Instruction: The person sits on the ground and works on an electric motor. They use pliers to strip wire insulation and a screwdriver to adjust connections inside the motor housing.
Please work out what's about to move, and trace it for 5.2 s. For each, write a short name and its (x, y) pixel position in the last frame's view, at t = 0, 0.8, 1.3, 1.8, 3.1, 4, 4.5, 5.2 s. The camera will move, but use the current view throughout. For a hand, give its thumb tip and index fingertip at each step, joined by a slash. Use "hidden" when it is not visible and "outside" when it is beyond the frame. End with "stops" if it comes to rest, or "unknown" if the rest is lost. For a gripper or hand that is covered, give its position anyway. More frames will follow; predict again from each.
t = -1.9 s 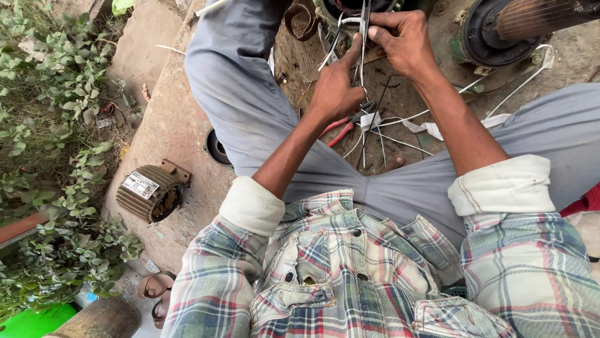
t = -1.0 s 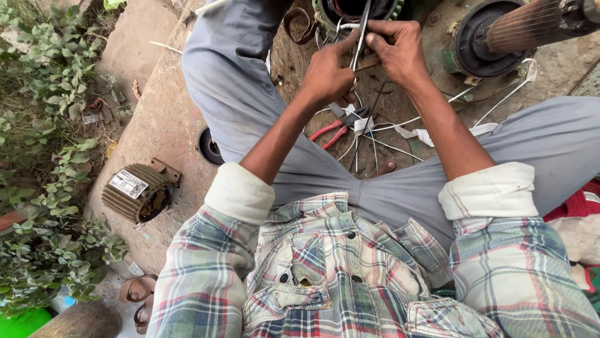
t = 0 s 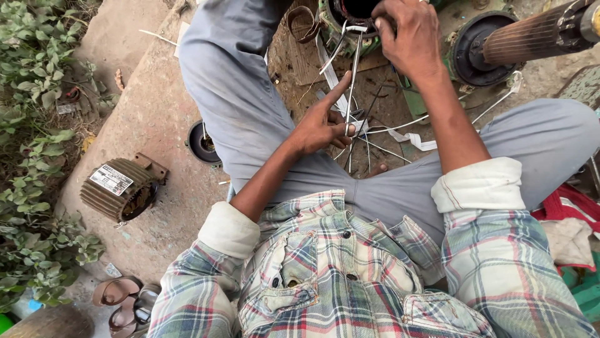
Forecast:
metal scissors: (352, 89) (381, 62) (372, 79) (366, 61) (370, 72) (381, 62) (387, 70) (360, 89)
left hand: (352, 131)/(346, 72) (387, 85)/(373, 48) (372, 113)/(365, 71) (363, 105)/(357, 48) (371, 107)/(364, 59) (388, 87)/(372, 51) (392, 102)/(376, 61) (372, 124)/(351, 77)
right hand: (384, 18)/(381, 19) (382, 0)/(384, 5) (383, 13)/(386, 8) (378, 23)/(378, 18) (380, 2)/(378, 1) (383, 8)/(383, 11) unknown

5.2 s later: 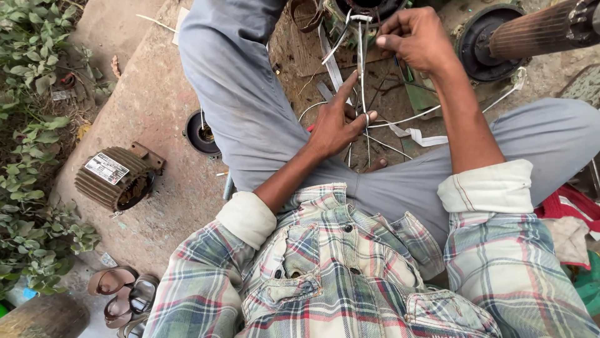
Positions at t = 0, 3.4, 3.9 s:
left hand: (374, 116)/(354, 67) (336, 117)/(328, 110) (343, 110)/(338, 103)

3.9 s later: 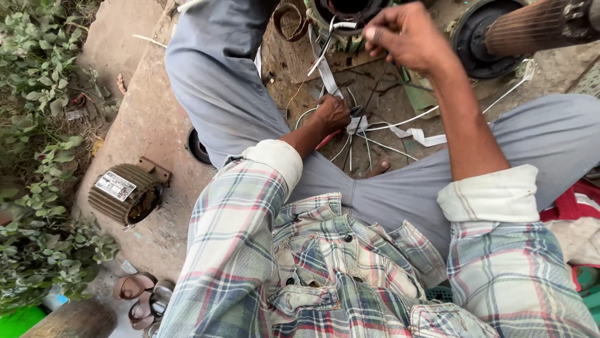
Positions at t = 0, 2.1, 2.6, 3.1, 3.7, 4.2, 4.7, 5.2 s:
left hand: (342, 114)/(336, 107) (328, 106)/(331, 99) (329, 104)/(332, 97) (325, 86)/(326, 75) (330, 91)/(331, 83) (342, 84)/(344, 76) (330, 77)/(336, 67) (330, 80)/(334, 71)

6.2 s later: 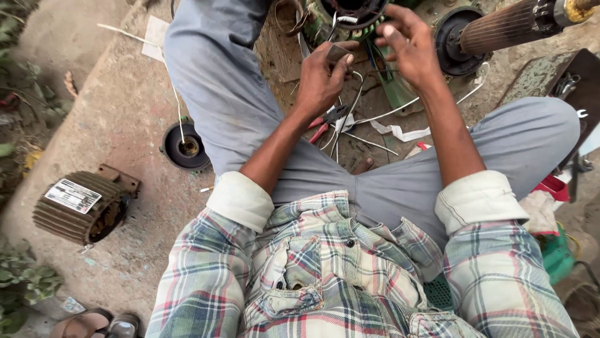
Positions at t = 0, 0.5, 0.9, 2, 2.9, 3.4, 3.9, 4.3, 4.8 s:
small folded piece of sandpaper: (337, 54) (363, 35) (365, 58) (364, 48) (380, 32) (351, 30) (343, 30) (354, 34) (357, 35)
left hand: (349, 54)/(354, 43) (372, 31)/(374, 18) (371, 57)/(380, 44) (370, 47)/(374, 34) (391, 17)/(393, 7) (362, 31)/(362, 22) (356, 31)/(355, 20) (363, 33)/(364, 22) (366, 34)/(366, 22)
right hand: (382, 31)/(382, 14) (376, 32)/(369, 21) (387, 56)/(376, 43) (380, 60)/(369, 35) (383, 21)/(372, 9) (392, 34)/(392, 24) (386, 17)/(376, 24) (371, 35)/(377, 31) (376, 40)/(377, 30)

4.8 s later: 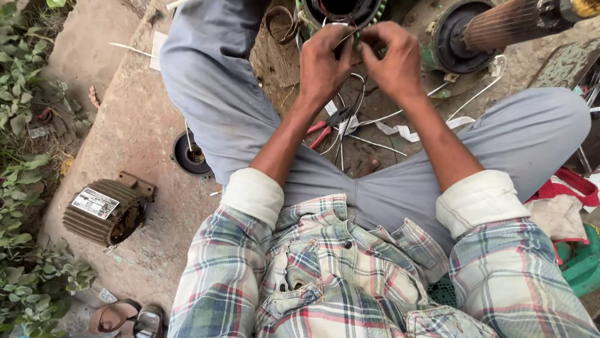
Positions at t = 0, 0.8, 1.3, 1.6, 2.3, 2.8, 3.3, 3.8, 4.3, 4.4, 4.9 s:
small folded piece of sandpaper: (343, 41) (353, 64) (343, 60) (343, 59) (341, 49) (344, 59) (321, 39) (320, 41) (344, 44) (347, 47) (341, 49)
left hand: (352, 40)/(351, 28) (357, 66)/(360, 53) (350, 54)/(351, 45) (353, 57)/(357, 46) (352, 48)/(355, 37) (356, 52)/(357, 42) (334, 37)/(334, 29) (334, 39)/(334, 30) (350, 45)/(349, 36) (352, 47)/(352, 38) (348, 49)/(348, 38)
right hand: (365, 44)/(365, 34) (376, 64)/(359, 46) (377, 68)/(359, 44) (373, 73)/(356, 46) (371, 68)/(356, 39) (374, 62)/(362, 46) (358, 42)/(359, 36) (350, 41)/(349, 46) (362, 41)/(369, 42) (361, 42)/(369, 42) (359, 47)/(366, 46)

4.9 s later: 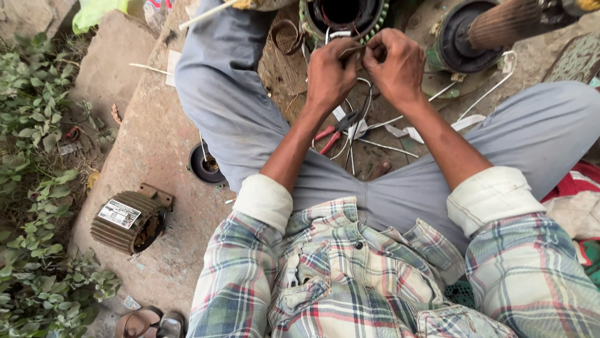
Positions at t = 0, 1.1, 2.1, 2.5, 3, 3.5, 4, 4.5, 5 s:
small folded piece of sandpaper: (349, 53) (349, 69) (368, 46) (354, 50) (371, 44) (367, 54) (359, 64) (357, 64) (367, 54)
left hand: (356, 52)/(356, 41) (352, 61)/(357, 54) (362, 52)/(364, 36) (354, 52)/(360, 40) (364, 50)/(362, 36) (363, 57)/(359, 46) (362, 62)/(363, 56) (360, 63)/(360, 50) (360, 61)/(361, 51)
right hand: (367, 50)/(374, 48) (381, 69)/(364, 52) (377, 63)/(365, 44) (379, 68)/(363, 44) (378, 65)/(361, 44) (375, 71)/(358, 51) (381, 72)/(363, 51) (382, 69)/(367, 51) (371, 70)/(357, 59)

